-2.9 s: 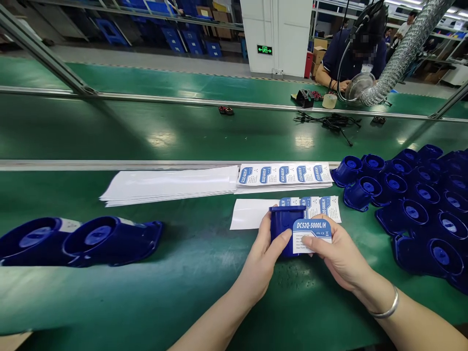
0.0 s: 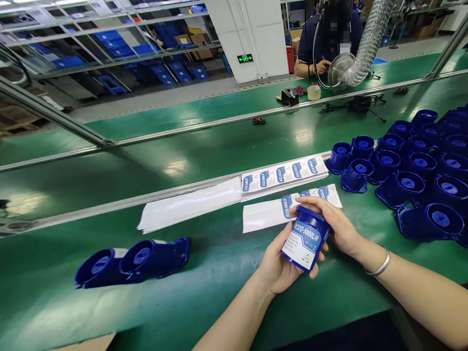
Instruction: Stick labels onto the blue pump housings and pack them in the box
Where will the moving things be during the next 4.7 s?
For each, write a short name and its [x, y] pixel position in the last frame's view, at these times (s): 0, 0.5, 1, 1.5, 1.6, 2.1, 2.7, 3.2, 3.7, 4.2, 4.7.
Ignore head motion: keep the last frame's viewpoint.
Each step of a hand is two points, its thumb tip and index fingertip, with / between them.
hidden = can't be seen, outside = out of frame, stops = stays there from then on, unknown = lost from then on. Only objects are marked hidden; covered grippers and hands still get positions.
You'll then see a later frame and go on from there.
blue pump housing: [305, 240] [313, 237] [313, 232] [304, 239] [305, 238] [306, 240] [309, 235] [305, 241] [309, 238] [303, 243] [304, 240]
blue and white product label: [302, 244] [311, 241] [309, 236] [301, 244] [302, 244] [303, 247] [306, 242] [303, 249] [306, 244] [300, 251] [300, 247]
left hand: [294, 222]/[322, 232] [301, 229]/[320, 227] [322, 257]/[309, 214] [297, 219]/[306, 217] [298, 220]/[306, 218] [297, 223]/[305, 218] [325, 252]/[309, 216] [302, 226]/[307, 221] [326, 250]/[309, 223] [300, 224]/[304, 228] [311, 236]/[307, 227]
right hand: [322, 206]/[299, 202] [322, 205]/[319, 191] [322, 200]/[322, 185] [316, 219]/[313, 194] [317, 222]/[313, 195] [322, 223]/[310, 202] [324, 218]/[316, 193] [320, 228]/[314, 196] [319, 224]/[313, 195] [314, 231]/[308, 198] [315, 227]/[310, 191]

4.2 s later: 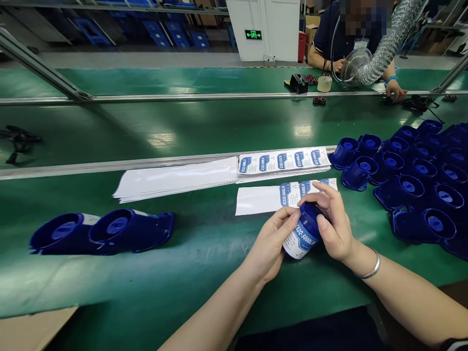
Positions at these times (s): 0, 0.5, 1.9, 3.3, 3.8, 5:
blue pump housing: [303, 231] [304, 228] [313, 229] [285, 215] [189, 227] [131, 232]
blue and white product label: [299, 239] [301, 234] [316, 234] [286, 207] hidden [133, 214]
left hand: [302, 212]/[303, 217] [311, 226]/[306, 217] [325, 254]/[317, 215] [291, 226]/[271, 204] [193, 227]/[171, 208] [283, 214]/[271, 191]
right hand: [316, 220]/[314, 186] [318, 216]/[317, 180] [315, 197]/[312, 176] [325, 186]/[314, 179] [318, 191]/[313, 184] [282, 190]/[283, 188]

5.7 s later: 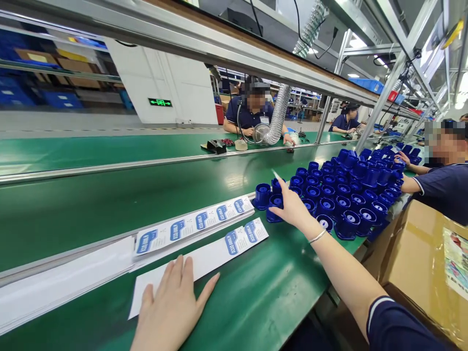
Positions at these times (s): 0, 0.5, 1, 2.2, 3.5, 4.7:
blue pump housing: [276, 208] [273, 193] [174, 270] [205, 271] [211, 270] [209, 270]
blue and white product label: [277, 176] [276, 159] [207, 265] [235, 265] stops
left hand: [213, 277]/[187, 260] [216, 267]/[197, 245] [181, 257]/[192, 243] [208, 266]/[209, 248] [207, 269]/[211, 250] [215, 268]/[211, 250]
right hand: [272, 207]/[279, 177] [266, 202]/[276, 173] [202, 275]/[213, 255] [223, 270]/[236, 261] stops

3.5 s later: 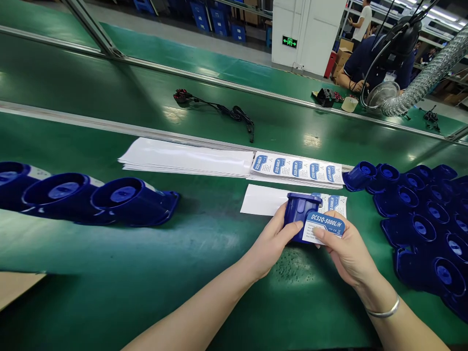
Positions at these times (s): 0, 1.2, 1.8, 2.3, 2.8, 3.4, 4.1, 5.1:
blue pump housing: [301, 218] [300, 218] [301, 218] [301, 218] [299, 217] [291, 216] [297, 226] [296, 217]
blue and white product label: [324, 229] [324, 230] [324, 230] [323, 231] [319, 226] [311, 224] [306, 234] [315, 229]
left hand: [303, 219]/[304, 199] [311, 226]/[305, 200] [312, 228]/[305, 202] [311, 222]/[305, 199] [310, 223]/[302, 198] [294, 210]/[291, 198] [298, 215]/[301, 210] [312, 232]/[297, 197]
right hand: [314, 231]/[321, 228] [314, 230]/[322, 228] [315, 230]/[322, 228] [315, 230]/[321, 228] [328, 220]/[320, 217] [315, 252]/[317, 205] [304, 243]/[317, 198] [335, 224]/[340, 230]

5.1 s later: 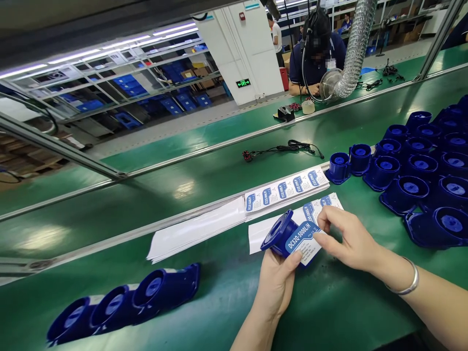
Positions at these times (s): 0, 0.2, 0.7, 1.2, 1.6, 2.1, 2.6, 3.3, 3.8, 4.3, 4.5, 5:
blue pump housing: [287, 239] [291, 242] [294, 254] [297, 253] [315, 254] [320, 251] [321, 243] [313, 257] [317, 252] [313, 261] [314, 261] [316, 253]
blue and white product label: [304, 243] [305, 246] [304, 262] [299, 259] [312, 259] [317, 258] [318, 245] [311, 263] [313, 258] [308, 271] [311, 273] [311, 259]
left hand: [300, 248]/[285, 218] [304, 250]/[289, 220] [301, 270]/[293, 230] [281, 253]/[301, 238] [297, 237]/[325, 243] [304, 242]/[319, 238] [330, 271]/[307, 225] [303, 239]/[312, 244] [334, 268]/[317, 236] [302, 238]/[310, 245] [308, 244]/[314, 242] [330, 261]/[319, 239]
right hand: [314, 232]/[325, 233] [316, 231]/[334, 246] [312, 240]/[330, 256] [319, 219]/[309, 219] [324, 230]/[301, 220] [324, 229]/[317, 214] [321, 216]/[319, 207] [323, 248]/[314, 219] [323, 240]/[319, 210] [319, 265]/[308, 227] [318, 258]/[309, 222] [316, 247]/[309, 216]

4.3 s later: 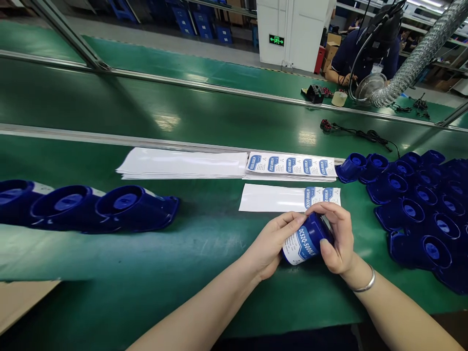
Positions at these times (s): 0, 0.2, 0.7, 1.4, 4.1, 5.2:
blue pump housing: [306, 239] [307, 239] [310, 233] [307, 230] [101, 211] [101, 211]
blue and white product label: [299, 246] [302, 249] [305, 237] [302, 232] [125, 195] [125, 195]
blue pump housing: [374, 168] [374, 168] [374, 168] [374, 168] [374, 168] [302, 190]
blue and white product label: [313, 196] [313, 196] [313, 196] [313, 196] [419, 138] [332, 202]
left hand: [308, 214]/[309, 223] [313, 221]/[313, 222] [323, 244]/[317, 222] [322, 240]/[318, 219] [302, 222]/[291, 191] [279, 190]/[307, 191]
right hand: [320, 242]/[322, 205] [319, 236]/[321, 202] [317, 227]/[321, 197] [313, 215]/[316, 194] [388, 166]/[421, 148] [308, 209]/[360, 192]

